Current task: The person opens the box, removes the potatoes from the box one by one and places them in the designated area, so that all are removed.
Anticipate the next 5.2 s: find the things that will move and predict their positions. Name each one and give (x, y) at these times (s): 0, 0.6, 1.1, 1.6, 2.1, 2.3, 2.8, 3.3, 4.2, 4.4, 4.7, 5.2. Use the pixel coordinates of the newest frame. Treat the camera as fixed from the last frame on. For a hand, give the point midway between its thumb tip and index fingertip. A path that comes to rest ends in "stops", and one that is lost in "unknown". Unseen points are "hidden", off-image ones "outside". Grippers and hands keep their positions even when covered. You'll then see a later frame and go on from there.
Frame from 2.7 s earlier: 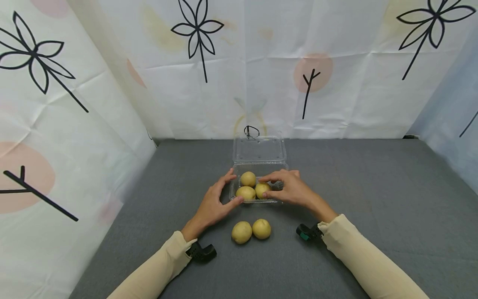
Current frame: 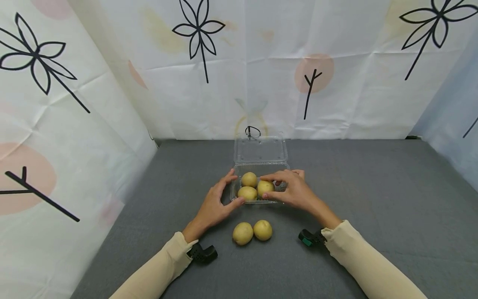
yellow potato: (265, 189) (269, 188) (274, 188) (282, 188) (282, 196) (281, 200) (279, 212) (279, 220) (281, 227) stops
right hand: (261, 189) (265, 189) (271, 189) (278, 189) (280, 197) (279, 201) (276, 214) (276, 221) (276, 229) stops

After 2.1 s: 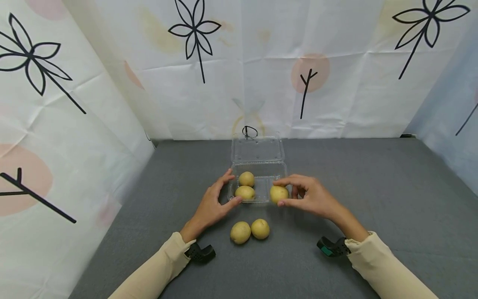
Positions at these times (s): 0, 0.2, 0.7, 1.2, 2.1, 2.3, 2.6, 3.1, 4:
yellow potato: (279, 194) (278, 198) (276, 211) (276, 218) (278, 225) stops
right hand: (276, 196) (276, 200) (273, 212) (273, 219) (273, 228) (273, 229) (273, 228) (273, 227) (269, 216)

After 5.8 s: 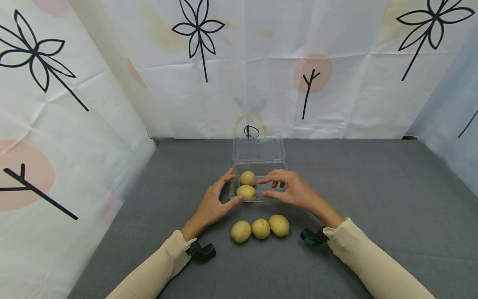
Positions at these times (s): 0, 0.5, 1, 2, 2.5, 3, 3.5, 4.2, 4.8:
right hand: (260, 191) (257, 188) (254, 191) (248, 191) (250, 179) (247, 174) (245, 177) stops

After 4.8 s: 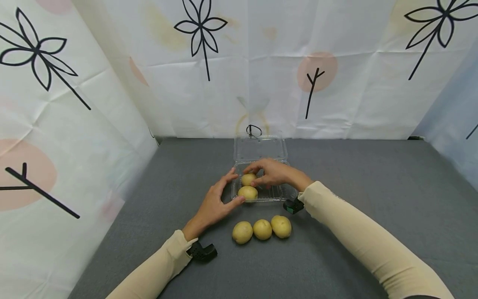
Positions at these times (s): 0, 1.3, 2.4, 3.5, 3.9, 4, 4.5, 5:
round yellow potato: (249, 180) (255, 178) (264, 176) (261, 201) (261, 210) (262, 212) (259, 228) (260, 243)
right hand: (246, 180) (252, 177) (262, 177) (259, 201) (260, 210) (260, 212) (257, 229) (257, 245)

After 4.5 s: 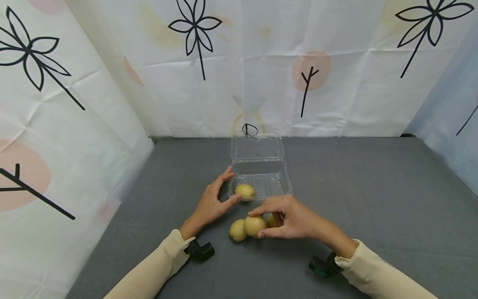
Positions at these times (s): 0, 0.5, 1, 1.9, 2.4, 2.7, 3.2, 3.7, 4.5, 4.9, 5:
round yellow potato: (255, 226) (256, 240) (255, 249) stops
right hand: (253, 227) (253, 242) (252, 252) (250, 256) (251, 255) (250, 253) (250, 228) (254, 197) (247, 183) (244, 186) (243, 187)

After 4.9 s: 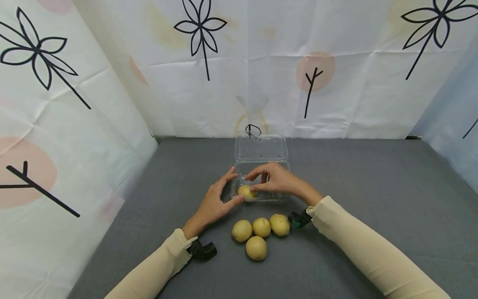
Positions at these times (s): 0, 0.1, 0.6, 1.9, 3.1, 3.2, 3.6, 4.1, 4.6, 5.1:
oval yellow potato: (247, 192) (247, 192) (247, 192) (248, 192) (248, 188) (248, 188) (251, 185) (257, 181) (262, 183) (266, 190)
right hand: (247, 186) (246, 187) (246, 192) (244, 192) (243, 190) (243, 189) (246, 187) (254, 183) (259, 186) (263, 193)

